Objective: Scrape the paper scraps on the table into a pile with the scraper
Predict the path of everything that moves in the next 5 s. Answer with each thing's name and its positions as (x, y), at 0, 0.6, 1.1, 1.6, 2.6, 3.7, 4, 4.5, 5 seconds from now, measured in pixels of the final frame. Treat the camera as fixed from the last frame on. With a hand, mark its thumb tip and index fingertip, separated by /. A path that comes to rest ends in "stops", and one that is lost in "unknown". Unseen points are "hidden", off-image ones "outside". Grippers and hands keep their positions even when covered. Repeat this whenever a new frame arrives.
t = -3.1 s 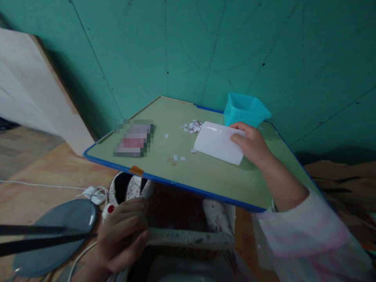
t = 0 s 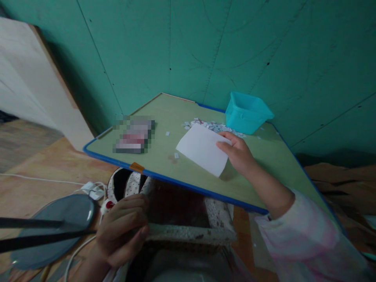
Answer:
white plastic scraper: (203, 150) (206, 149) (208, 149) (210, 148) (196, 152) (181, 151) (181, 157) (181, 161) (185, 157)
wicker basket with floral lining: (184, 214) (184, 214) (185, 214) (184, 213) (181, 211) (175, 207) (177, 208) stops
left hand: (148, 224)/(152, 233) (147, 224)/(150, 235) (146, 223)/(151, 233) (147, 222)/(150, 232) (144, 222)/(144, 233) (141, 213)/(139, 226) (139, 217)/(141, 226) (145, 216)/(144, 221) (141, 215)/(144, 223)
right hand: (216, 144)/(213, 138) (218, 143)/(213, 138) (221, 142)/(217, 138) (222, 141)/(218, 137) (208, 147)/(205, 142) (194, 144)/(189, 137) (194, 149)/(189, 142) (193, 153)/(187, 146) (200, 151)/(194, 142)

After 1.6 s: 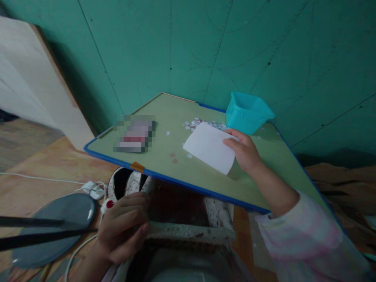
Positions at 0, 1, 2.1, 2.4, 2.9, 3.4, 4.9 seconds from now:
white plastic scraper: (210, 147) (197, 151) (182, 151) (182, 157) (181, 161) (185, 156) (224, 141)
wicker basket with floral lining: (185, 212) (181, 210) (176, 206) (177, 207) (178, 207) (180, 208) hidden
left hand: (148, 221)/(150, 231) (145, 221)/(145, 232) (142, 212)/(140, 225) (139, 216)/(142, 225) (146, 215)/(145, 220) (142, 214)/(145, 222) unknown
right hand: (222, 141)/(219, 136) (209, 146)/(206, 142) (195, 143)/(189, 137) (195, 148)/(190, 141) (193, 152)/(188, 146) (201, 150)/(194, 142) (235, 133)/(232, 131)

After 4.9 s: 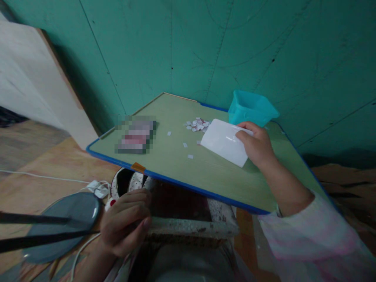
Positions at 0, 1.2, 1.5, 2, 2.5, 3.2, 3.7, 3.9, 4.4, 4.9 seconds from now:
white plastic scraper: (226, 142) (223, 148) (221, 149) (219, 145) (208, 145) (214, 147) (219, 146) (222, 146) (226, 145) (224, 143)
right hand: (237, 133)/(234, 132) (233, 136)/(231, 133) (231, 138)/(228, 135) (230, 137)/(227, 135) (220, 139)/(216, 135) (226, 139)/(222, 136) (229, 138)/(225, 136) (233, 137)/(229, 136) (236, 135)/(233, 134) (236, 134)/(232, 131)

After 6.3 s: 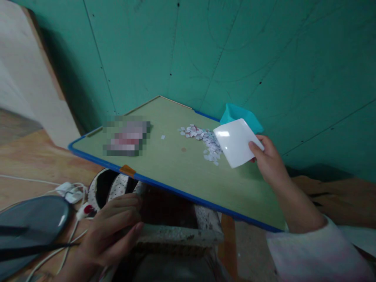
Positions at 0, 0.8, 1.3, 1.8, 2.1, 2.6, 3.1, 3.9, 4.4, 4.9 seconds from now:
white plastic scraper: (238, 143) (190, 145) (186, 151) (177, 162) (178, 163) (174, 165) (174, 172) (236, 127) (199, 128) (183, 146)
right hand: (247, 143)/(249, 139) (200, 142)/(199, 138) (198, 145)/(195, 141) (190, 156)/(185, 152) (190, 156)/(184, 151) (187, 158)/(181, 154) (187, 164)/(181, 160) (246, 128)/(246, 128) (210, 133)/(205, 128) (202, 152)/(195, 146)

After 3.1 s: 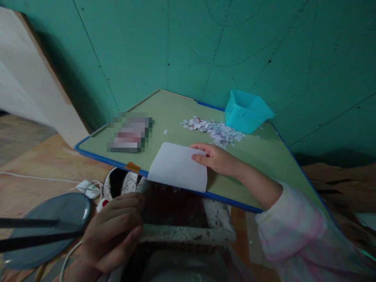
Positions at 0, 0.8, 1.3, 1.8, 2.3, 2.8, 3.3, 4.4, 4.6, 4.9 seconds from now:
white plastic scraper: (179, 167) (242, 114) (202, 119) (186, 139) (196, 137) (204, 147) (202, 143) (204, 149) (206, 143) (201, 149)
small paper scraps: (213, 130) (213, 130) (209, 128) (216, 124) (221, 128) stops
wicker basket with floral lining: (181, 215) (183, 213) (184, 213) (185, 213) (186, 213) (189, 216) stops
right hand: (191, 158)/(185, 153) (253, 115)/(254, 115) (214, 124)/(209, 119) (206, 144)/(198, 139) (212, 142)/(205, 138) (220, 147)/(213, 143) (217, 146)/(210, 142) (222, 147)/(216, 143) (222, 145)/(216, 140) (218, 144)/(213, 137)

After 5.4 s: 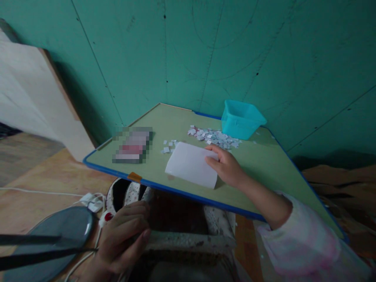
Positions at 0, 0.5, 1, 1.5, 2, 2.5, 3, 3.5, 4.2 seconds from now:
white plastic scraper: (192, 164) (190, 168) (190, 167) (193, 169) (192, 172) (227, 151) (231, 146) (208, 144) (208, 157)
right hand: (206, 158)/(202, 152) (203, 160)/(200, 156) (204, 161)/(200, 157) (206, 161)/(202, 158) (206, 162)/(203, 157) (242, 143)/(241, 138) (245, 142)/(243, 137) (220, 137)/(218, 134) (219, 149)/(216, 144)

